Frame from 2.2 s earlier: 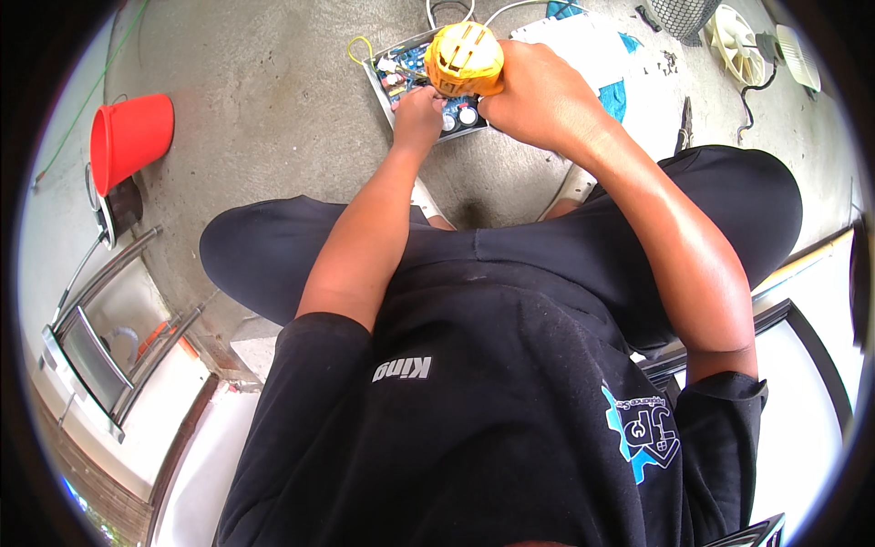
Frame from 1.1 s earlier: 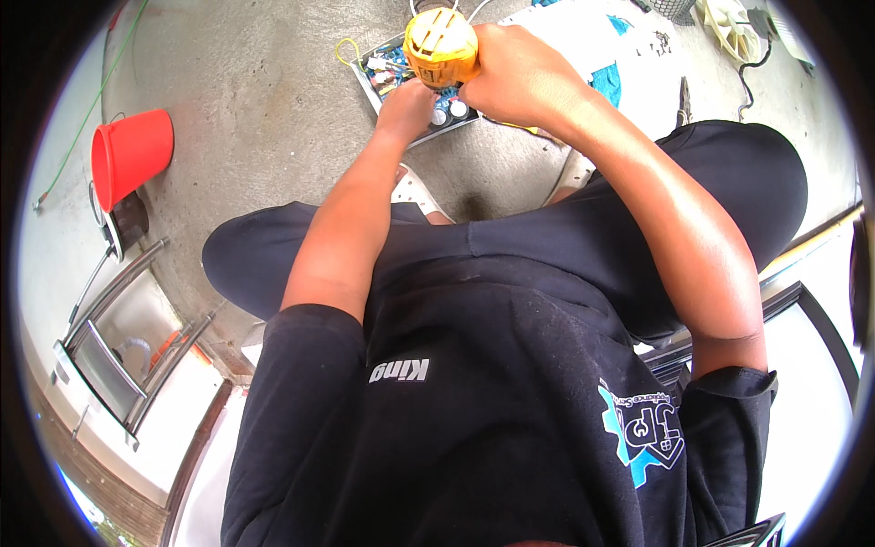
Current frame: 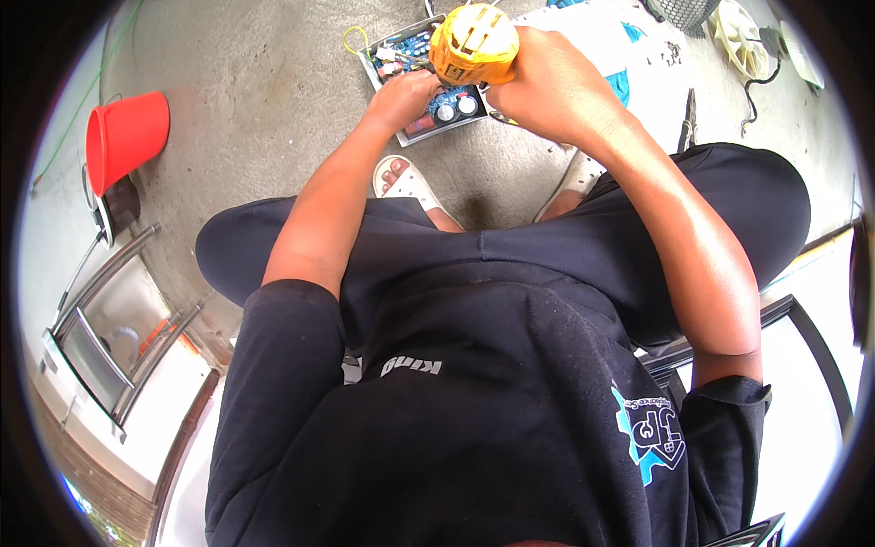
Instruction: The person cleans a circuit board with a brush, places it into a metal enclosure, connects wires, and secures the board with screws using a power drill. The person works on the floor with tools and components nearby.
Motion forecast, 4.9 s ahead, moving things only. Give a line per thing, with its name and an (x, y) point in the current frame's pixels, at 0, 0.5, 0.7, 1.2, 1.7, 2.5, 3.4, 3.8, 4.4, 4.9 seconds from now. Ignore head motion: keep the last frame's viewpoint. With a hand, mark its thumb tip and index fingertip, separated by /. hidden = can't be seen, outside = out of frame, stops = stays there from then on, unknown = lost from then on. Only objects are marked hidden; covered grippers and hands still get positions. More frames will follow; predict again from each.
yellow cordless power drill: (474, 45) (480, 46) (478, 48) (474, 49) (470, 50) (476, 42) (474, 36) (496, 41) (508, 41) (525, 45)
right hand: (505, 85)/(495, 61) (511, 88)/(501, 61) (508, 87)/(499, 60) (507, 89)/(495, 65) (504, 89)/(493, 66) (517, 79)/(511, 69) (517, 86)/(503, 60) (546, 96)/(523, 67) (562, 97)/(536, 68) (563, 94)/(549, 63)

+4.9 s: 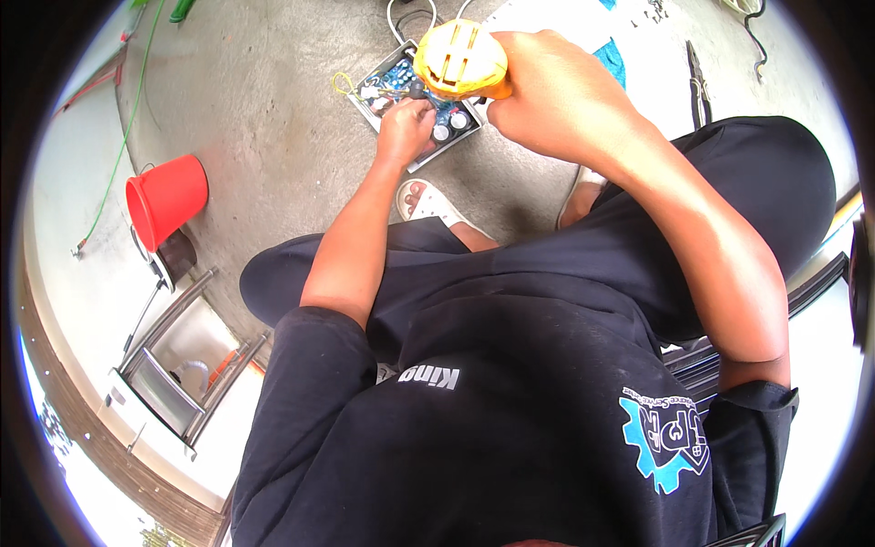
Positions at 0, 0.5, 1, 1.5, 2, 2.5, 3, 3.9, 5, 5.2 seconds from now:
yellow cordless power drill: (461, 60) (454, 69) (455, 67) (452, 73) (430, 90) (422, 95) (419, 98) (407, 102) (359, 137) (362, 140)
left hand: (433, 114)/(430, 111) (433, 115)/(430, 110) (434, 115)/(431, 109) (433, 112)/(431, 107) (430, 105)/(430, 104) (431, 103)/(436, 101) (434, 102)/(438, 99) (440, 103)/(437, 96) (431, 91)/(422, 72) (420, 88)/(410, 66)
right hand: (512, 96)/(493, 68) (497, 106)/(479, 78) (509, 103)/(488, 76) (498, 111)/(476, 86) (472, 116)/(454, 94) (456, 114)/(442, 96) (452, 117)/(440, 93) (443, 119)/(431, 98) (405, 131)/(403, 114) (410, 131)/(408, 112)

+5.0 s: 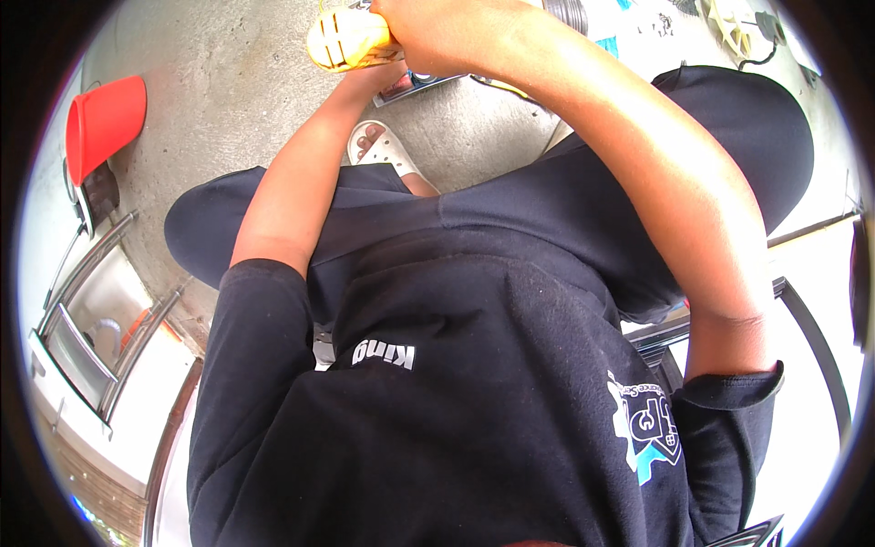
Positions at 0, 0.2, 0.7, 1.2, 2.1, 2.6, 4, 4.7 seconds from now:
yellow cordless power drill: (353, 40) (353, 44) (358, 41) (346, 34) (321, 40) (326, 40) outside outside
small metal screw: hidden hidden hidden hidden hidden hidden (383, 26) outside
left hand: (426, 29)/(422, 9) (418, 21)/outside (321, 32)/outside (381, 59)/(361, 2) (349, 64)/(331, 19) (355, 67)/(336, 22) (366, 8)/(390, 20) outside
right hand: (411, 43)/(410, 29) (414, 46)/(415, 29) (422, 51)/(420, 30) (403, 43)/(408, 19) (386, 48)/(395, 26) (382, 51)/(392, 29) (552, 21)/outside (575, 1)/outside

